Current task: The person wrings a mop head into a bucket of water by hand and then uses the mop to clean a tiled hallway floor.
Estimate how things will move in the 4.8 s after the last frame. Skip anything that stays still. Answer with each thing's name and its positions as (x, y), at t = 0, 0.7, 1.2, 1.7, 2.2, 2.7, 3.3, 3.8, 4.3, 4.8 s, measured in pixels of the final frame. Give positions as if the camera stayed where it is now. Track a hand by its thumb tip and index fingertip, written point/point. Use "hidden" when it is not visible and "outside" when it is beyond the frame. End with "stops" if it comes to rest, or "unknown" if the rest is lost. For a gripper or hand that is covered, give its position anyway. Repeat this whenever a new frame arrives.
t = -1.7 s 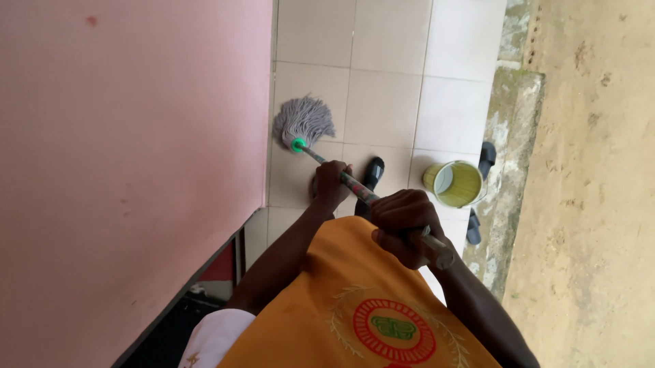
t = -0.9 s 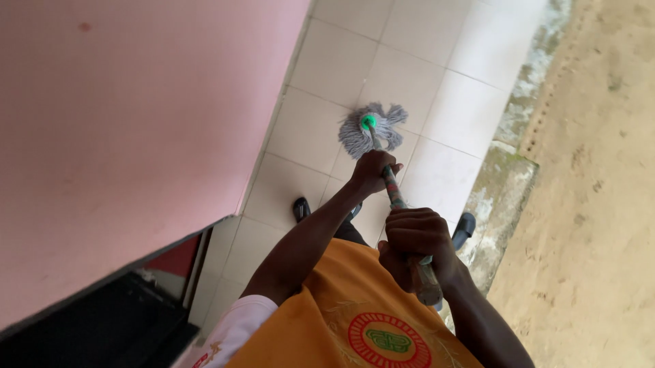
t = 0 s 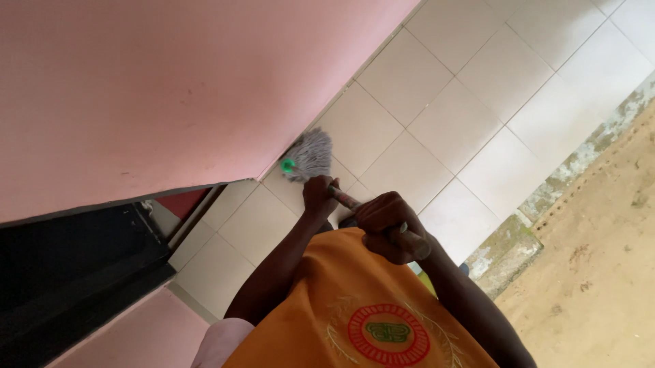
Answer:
grey string mop with long handle: (302, 167) (351, 128) (315, 127) (395, 56) (396, 67) (383, 55) (430, 40) (442, 107) (382, 201) (404, 240)
left hand: (340, 181)/(332, 191) (384, 169)/(371, 172) (364, 159)/(353, 163) (417, 108)/(407, 110) (416, 109)/(405, 117) (411, 102)/(399, 109) (436, 112)/(425, 112) (424, 173)/(415, 167) (370, 242)/(362, 234) (382, 261)/(376, 255)
right hand: (373, 234)/(394, 231) (356, 224)/(378, 231) (379, 179)/(400, 178) (464, 125)/(486, 122) (513, 62)/(539, 53) (500, 67)/(527, 57) (506, 112)/(529, 108) (415, 187)/(442, 188) (364, 244)/(381, 248) outside

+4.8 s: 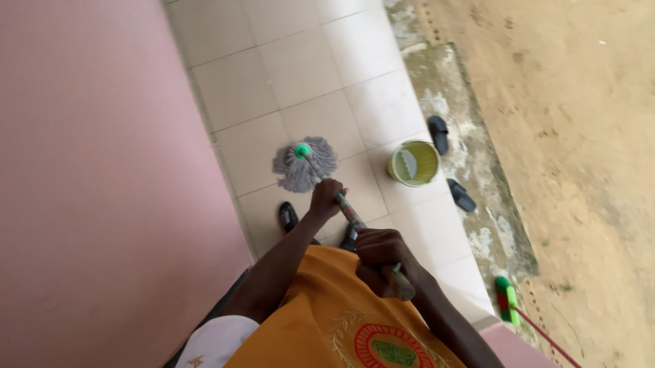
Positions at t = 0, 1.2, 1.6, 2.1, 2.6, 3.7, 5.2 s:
grey string mop with long handle: (311, 164) (294, 245) (296, 213) (268, 257) (187, 279) (224, 268) (252, 230)
left hand: (347, 190)/(339, 193) (335, 245)/(323, 247) (340, 231)/(332, 233) (324, 248)/(315, 252) (248, 246)/(238, 243) (205, 241)/(200, 235) (347, 225)/(342, 224)
right hand: (365, 264)/(387, 264) (353, 323)/(371, 322) (331, 346)/(348, 350) (275, 352)/(286, 352) (175, 334)/(191, 336) (142, 260)/(162, 257) (348, 230)/(354, 219)

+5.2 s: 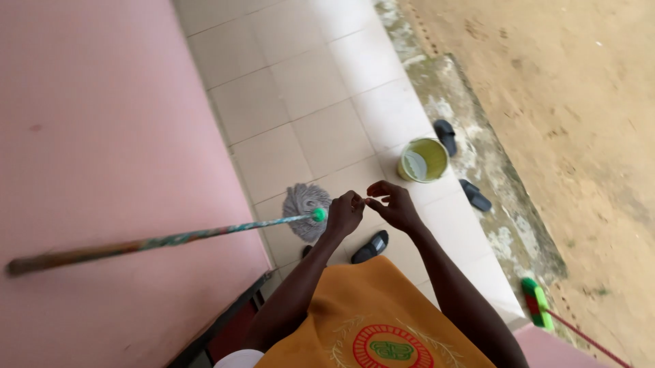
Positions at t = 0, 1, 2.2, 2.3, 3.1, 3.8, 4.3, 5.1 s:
yellow-green plastic bucket: (423, 160) (423, 160) (424, 160) (425, 159) (429, 166) (456, 237) (483, 293) (482, 305)
left hand: (364, 201)/(359, 202) (426, 161)/(420, 155) (429, 182)/(420, 173) (429, 181)/(421, 172) (415, 184)/(409, 177) (446, 225)/(447, 216) (481, 296)/(480, 285) (496, 315)/(494, 306)
right hand: (366, 200)/(370, 192) (444, 169)/(444, 156) (434, 173)/(450, 163) (433, 169)/(450, 159) (424, 175)/(431, 180) (451, 242)/(454, 252) (476, 287)/(474, 298) (466, 308)/(471, 306)

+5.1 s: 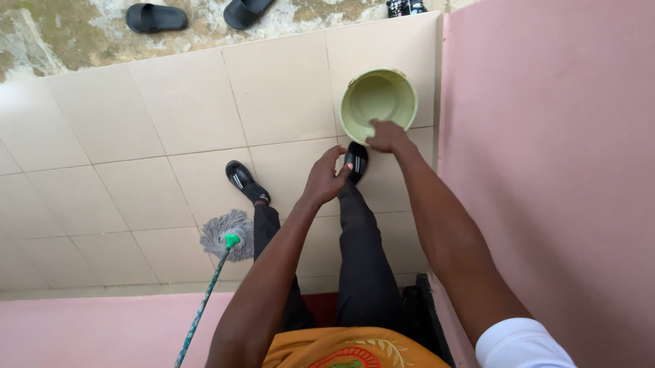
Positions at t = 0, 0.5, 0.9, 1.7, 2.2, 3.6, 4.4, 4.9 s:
grey string mop with long handle: (222, 262) (222, 262) (222, 262) (222, 262) (222, 262) (235, 303) (222, 279) (231, 283)
left hand: (350, 166)/(344, 151) (351, 178)/(344, 161) (312, 216)/(301, 194) outside outside outside outside outside
right hand: (365, 144)/(372, 125) (363, 166)/(366, 155) (313, 201)/(317, 185) outside outside outside outside outside

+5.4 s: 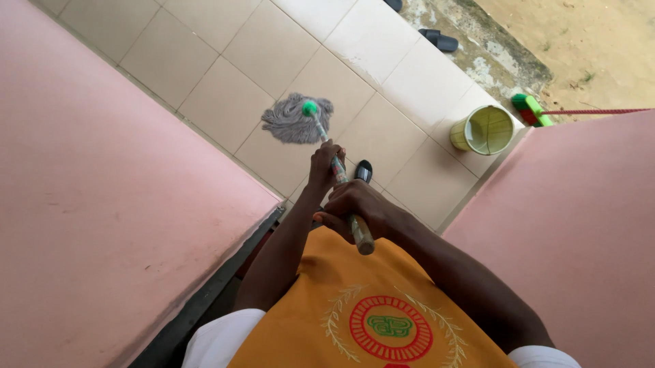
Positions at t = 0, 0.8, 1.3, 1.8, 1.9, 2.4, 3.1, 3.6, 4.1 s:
grey string mop with long handle: (318, 126) (345, 172) (352, 193) (432, 203) (441, 213) (424, 206) (380, 175) (415, 199) (431, 187)
left hand: (345, 149)/(338, 145) (367, 191)/(362, 193) (381, 204)/(375, 206) (432, 221)/(421, 223) (435, 230)/(428, 227) (428, 225)/(417, 221) (392, 188)/(384, 190) (420, 210)/(411, 212) (437, 205)/(428, 207)
right hand: (316, 217)/(346, 224) (338, 223)/(351, 239) (397, 278)/(423, 283) (418, 296)/(437, 309) (420, 299)/(439, 311) (507, 269)/(508, 233) (415, 255)/(420, 260) (448, 270)/(443, 231) (454, 273)/(469, 283)

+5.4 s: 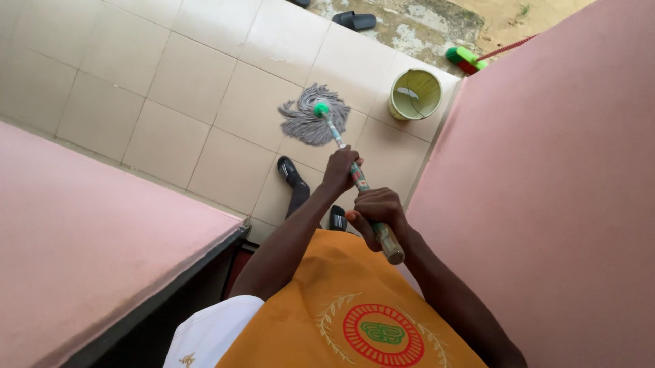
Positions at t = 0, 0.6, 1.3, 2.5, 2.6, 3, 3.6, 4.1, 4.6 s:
grey string mop with long handle: (331, 125) (275, 50) (223, 15) outside outside outside outside outside outside
left hand: (362, 160)/(355, 165) (317, 98)/(310, 104) (287, 57)/(280, 66) outside/(311, 1) (305, 3)/outside outside outside outside outside
right hand: (346, 209)/(373, 225) (232, 109)/(263, 125) (228, 11)/(269, 22) outside outside outside outside outside outside

